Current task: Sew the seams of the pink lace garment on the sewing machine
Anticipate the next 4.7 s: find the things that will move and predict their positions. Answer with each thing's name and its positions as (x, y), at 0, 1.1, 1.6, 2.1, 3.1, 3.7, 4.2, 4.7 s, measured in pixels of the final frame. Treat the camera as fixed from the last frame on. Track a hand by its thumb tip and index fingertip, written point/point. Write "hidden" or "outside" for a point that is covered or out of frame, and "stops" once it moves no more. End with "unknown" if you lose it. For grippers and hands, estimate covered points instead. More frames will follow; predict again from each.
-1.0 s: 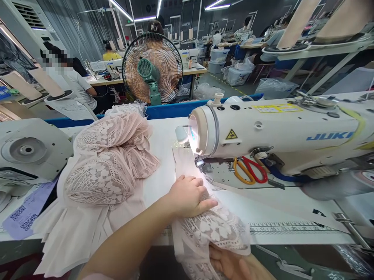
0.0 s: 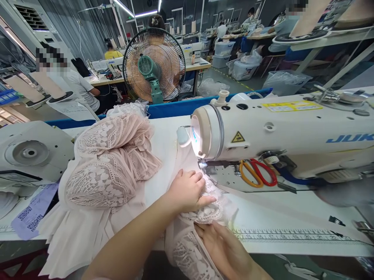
pink lace bra: (192, 218) (181, 207) (182, 215) (186, 212) (183, 197) (181, 195) (183, 196) (179, 188)
left hand: (215, 200)/(205, 182) (187, 184)/(194, 185) (205, 222)/(200, 205) (196, 201)/(201, 204) (191, 180)/(198, 179) (191, 172)/(196, 172) (204, 204)/(200, 202) (183, 165)/(186, 168)
right hand: (213, 217)/(197, 213) (193, 236)/(182, 217) (231, 214)/(217, 206) (222, 219)/(210, 206) (205, 192)/(199, 182) (205, 196)/(200, 188) (212, 192)/(205, 187) (205, 214)/(201, 192)

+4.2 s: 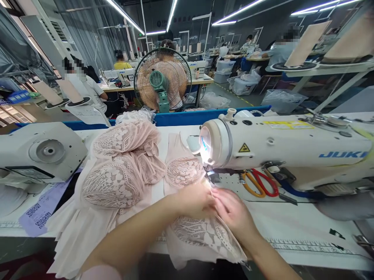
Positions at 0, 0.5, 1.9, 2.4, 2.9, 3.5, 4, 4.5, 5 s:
pink lace bra: (190, 201) (186, 193) (192, 191) (192, 190) (192, 189) (191, 183) (190, 174) (189, 171) (190, 169)
left hand: (210, 209)/(206, 208) (190, 171)/(192, 174) (197, 182)/(201, 177) (198, 180)/(201, 176) (196, 174)/(196, 175) (207, 220)/(202, 187) (194, 205)/(193, 174) (187, 190)/(189, 164) (186, 181)/(187, 158)
right hand: (219, 198)/(211, 193) (212, 218)/(207, 198) unknown

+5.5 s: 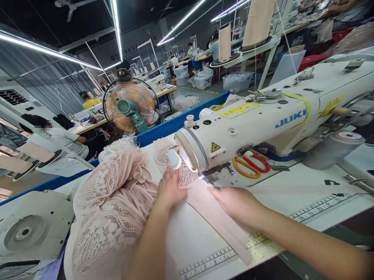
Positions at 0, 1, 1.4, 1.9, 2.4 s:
pink lace bra: (187, 179) (185, 176) (184, 173) (179, 167) (174, 163)
left hand: (184, 190)/(176, 169) (220, 218)/(215, 202) (227, 224)/(219, 209) (213, 212)/(213, 204) (205, 201)/(205, 194)
right hand: (221, 199)/(213, 195) (249, 223)/(234, 220) (240, 213)/(227, 208) (227, 203)/(216, 196) (221, 198)/(210, 187)

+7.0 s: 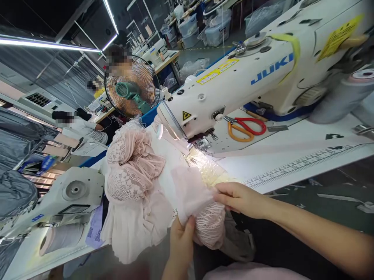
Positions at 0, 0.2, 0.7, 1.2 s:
pink lace bra: (202, 212) (203, 213) (209, 210) (227, 230)
left hand: (193, 215)/(194, 207) (199, 212)/(203, 205) (207, 202)/(213, 197) (213, 224)/(215, 214)
right hand: (210, 197)/(225, 204) (213, 201)/(229, 205) (212, 198)/(228, 201) (240, 201)/(242, 200)

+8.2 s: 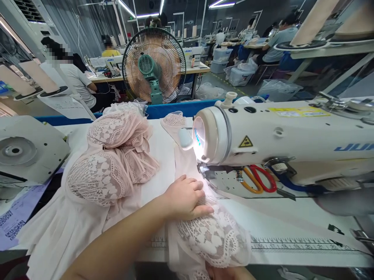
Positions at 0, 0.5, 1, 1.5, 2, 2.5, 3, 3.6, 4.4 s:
pink lace bra: (202, 229) (197, 220) (189, 215) (187, 208) (185, 201) (166, 200) (173, 210) (173, 209) (174, 196)
left hand: (213, 213)/(202, 199) (210, 205)/(202, 190) (207, 201)/(201, 182) (203, 194)/(198, 175) (197, 183)/(195, 169) (165, 187)/(178, 182) (202, 216)/(202, 196) (203, 215)/(204, 209) (200, 200)/(200, 191)

